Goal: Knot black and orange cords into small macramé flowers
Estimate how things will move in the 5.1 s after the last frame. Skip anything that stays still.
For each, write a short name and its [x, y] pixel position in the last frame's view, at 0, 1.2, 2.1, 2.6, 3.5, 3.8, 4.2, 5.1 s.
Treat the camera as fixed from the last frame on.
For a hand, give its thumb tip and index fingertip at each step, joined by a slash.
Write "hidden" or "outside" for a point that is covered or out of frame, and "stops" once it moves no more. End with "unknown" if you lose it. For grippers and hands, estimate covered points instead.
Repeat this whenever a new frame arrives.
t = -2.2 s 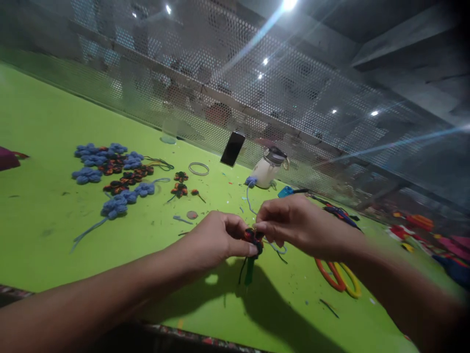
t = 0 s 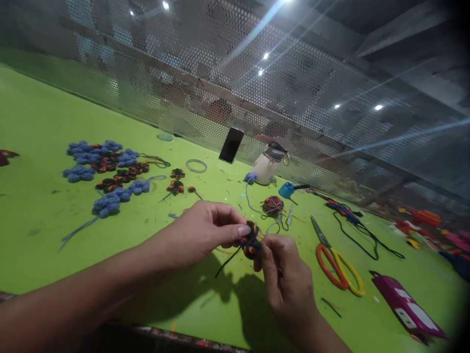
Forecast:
black and orange yarn flower: [249, 240] [240, 229] [239, 216] [249, 223] [248, 234] [246, 235] [249, 249] [242, 261]
left hand: [254, 232]/[250, 236] [243, 223]/[237, 226] [237, 214]/[234, 211] [244, 220]/[241, 212] [245, 230]/[243, 221] [246, 232]/[243, 223] [249, 245]/[247, 249] [250, 258]/[244, 259]
right hand: [265, 251]/[259, 253] [269, 246]/[257, 252] [249, 239]/[248, 244] [256, 237]/[252, 234] [269, 240]/[268, 244] [267, 252]/[264, 246] [272, 249]/[263, 256] [258, 256]/[254, 262]

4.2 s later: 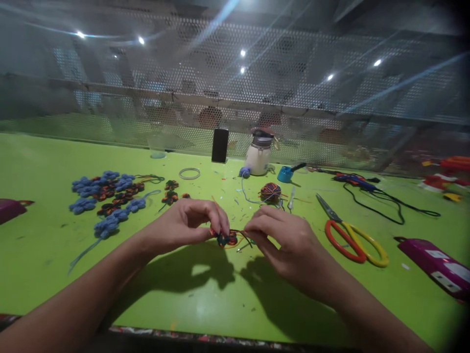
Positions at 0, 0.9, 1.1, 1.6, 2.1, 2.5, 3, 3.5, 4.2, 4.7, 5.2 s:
black and orange yarn flower: [225, 236] [230, 251] [231, 254] [232, 243] [234, 241] [234, 235] [238, 233] [241, 234] [234, 243] [226, 252] [222, 254]
left hand: [222, 232]/[221, 236] [236, 247]/[233, 249] [235, 250]/[233, 249] [234, 238]/[233, 240] [235, 237]/[238, 238] [233, 232]/[238, 233] [229, 237]/[240, 241] [229, 239]/[242, 240] [235, 233]/[233, 238] [236, 241]/[229, 237] [229, 249]/[226, 243]
right hand: [250, 232]/[245, 241] [244, 243]/[241, 249] [238, 243]/[236, 250] [245, 241]/[239, 234] [241, 235]/[239, 240] [245, 243]/[239, 232] [257, 245]/[255, 256] [266, 229]/[266, 234] [248, 236]/[241, 241] [240, 251]/[237, 257] [233, 263]/[229, 268]

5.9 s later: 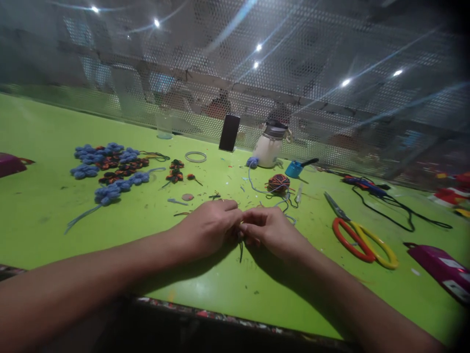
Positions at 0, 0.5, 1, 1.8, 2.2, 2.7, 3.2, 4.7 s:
black and orange yarn flower: [239, 233] [243, 234] [244, 232] [243, 224] [243, 228] [242, 230] [241, 238] [238, 242]
left hand: [239, 226]/[237, 232] [237, 224]/[235, 231] [238, 226]/[234, 231] [233, 220]/[236, 226] [236, 225]/[234, 231] [236, 223]/[236, 229] [235, 234]/[232, 241] [243, 236]/[241, 233]
right hand: [241, 228]/[235, 228] [242, 225]/[236, 226] [242, 225]/[231, 222] [253, 217]/[246, 222] [244, 221]/[234, 216] [254, 217]/[244, 221] [266, 233]/[259, 241] [250, 233]/[246, 241]

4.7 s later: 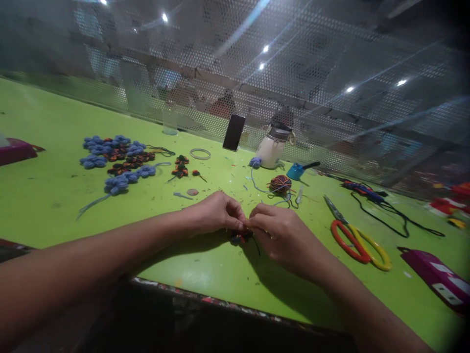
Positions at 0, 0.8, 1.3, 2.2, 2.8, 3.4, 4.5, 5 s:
left hand: [246, 230]/[244, 228] [248, 229]/[243, 229] [247, 229]/[243, 226] [244, 231]/[242, 227] [243, 230]/[241, 227] [239, 230]/[239, 226] [238, 226]/[242, 226] [246, 232]/[245, 234]
right hand: [253, 227]/[249, 235] [251, 226]/[246, 231] [250, 226]/[246, 234] [249, 225]/[247, 229] [249, 227]/[245, 233] [244, 236]/[240, 241] [245, 227]/[249, 240] [242, 230]/[241, 234]

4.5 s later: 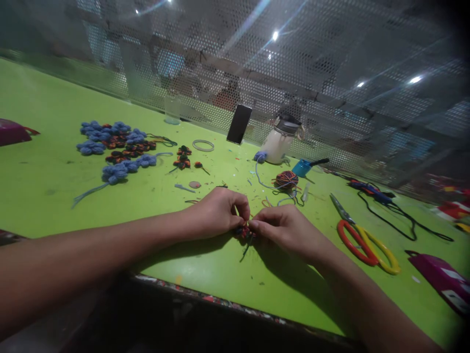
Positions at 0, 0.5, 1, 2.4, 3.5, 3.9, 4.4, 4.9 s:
left hand: [242, 222]/[247, 222] [251, 229]/[250, 231] [251, 230]/[260, 231] [249, 219]/[246, 225] [246, 222]/[249, 227] [256, 237]/[250, 233] [255, 241]/[244, 227] [246, 233]/[243, 234]
right hand: [251, 224]/[254, 237] [247, 226]/[245, 231] [245, 225]/[247, 228] [254, 220]/[247, 223] [257, 218]/[250, 220] [260, 216]/[253, 216] [258, 232]/[249, 235] [264, 228]/[258, 231]

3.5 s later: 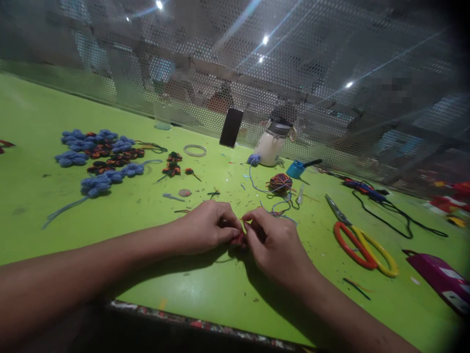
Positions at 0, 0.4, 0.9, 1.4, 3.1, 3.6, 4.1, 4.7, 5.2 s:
black and orange yarn flower: [238, 241] [238, 247] [240, 247] [241, 248] [243, 249] [245, 249] [249, 251] [243, 240] [249, 214]
left hand: [238, 232]/[241, 236] [248, 249]/[243, 244] [247, 253]/[236, 237] [238, 244]/[235, 245] [231, 251]/[229, 257] [241, 248]/[235, 259] [234, 262]/[227, 275] [220, 240]/[247, 224] [252, 231]/[249, 237]
right hand: [249, 228]/[242, 229] [252, 225]/[245, 225] [250, 243]/[241, 246] [256, 238]/[250, 241] [261, 241]/[256, 246] [262, 246]/[256, 250] [262, 240]/[262, 245] [260, 236]/[254, 240] [259, 216]/[260, 217]

